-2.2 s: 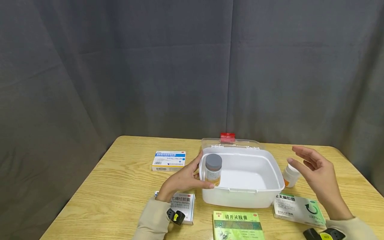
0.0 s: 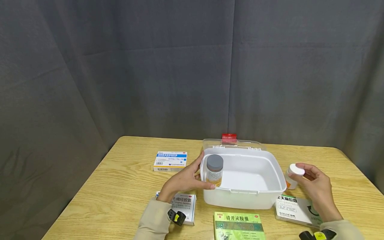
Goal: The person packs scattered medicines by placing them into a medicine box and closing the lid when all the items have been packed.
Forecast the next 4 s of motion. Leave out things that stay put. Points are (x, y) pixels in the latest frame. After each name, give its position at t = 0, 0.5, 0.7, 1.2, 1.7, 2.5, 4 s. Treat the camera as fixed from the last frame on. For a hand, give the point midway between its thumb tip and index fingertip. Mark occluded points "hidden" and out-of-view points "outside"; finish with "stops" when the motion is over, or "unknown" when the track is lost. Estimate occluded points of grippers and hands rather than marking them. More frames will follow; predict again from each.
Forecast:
small white pill bottle with orange label: (293, 177) (297, 173) (297, 171) (301, 169) (303, 167) (298, 164) (251, 164)
right hand: (286, 166) (290, 161) (291, 160) (295, 157) (298, 156) (293, 153) (248, 155)

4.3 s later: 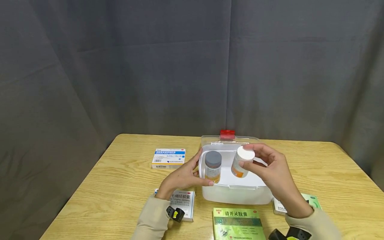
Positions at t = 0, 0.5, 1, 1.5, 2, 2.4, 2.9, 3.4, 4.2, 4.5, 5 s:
small white pill bottle with orange label: (242, 162) (229, 167) (222, 171) (219, 171) (217, 173) (216, 174) (214, 175) (212, 176) stops
right hand: (240, 152) (227, 159) (218, 164) (216, 167) (214, 171) (213, 172) (212, 174) (211, 177) (210, 178) (213, 173) (227, 163)

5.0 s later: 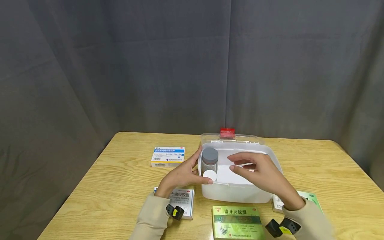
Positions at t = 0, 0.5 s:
right hand: (227, 161) (244, 158)

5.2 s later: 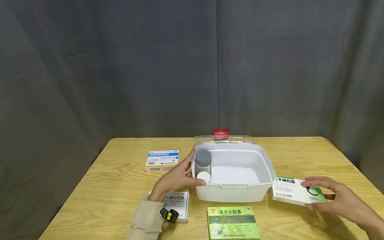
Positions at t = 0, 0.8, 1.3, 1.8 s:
white and green medicine carton with ring logo: (298, 191) (305, 184) (308, 179) (306, 174)
right hand: (299, 189) (307, 182) (310, 178) (310, 174)

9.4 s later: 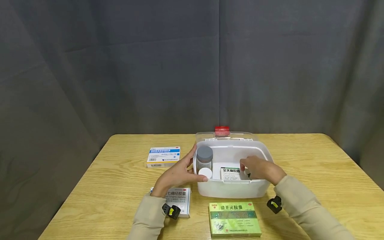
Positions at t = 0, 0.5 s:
right hand: (243, 171) (235, 161)

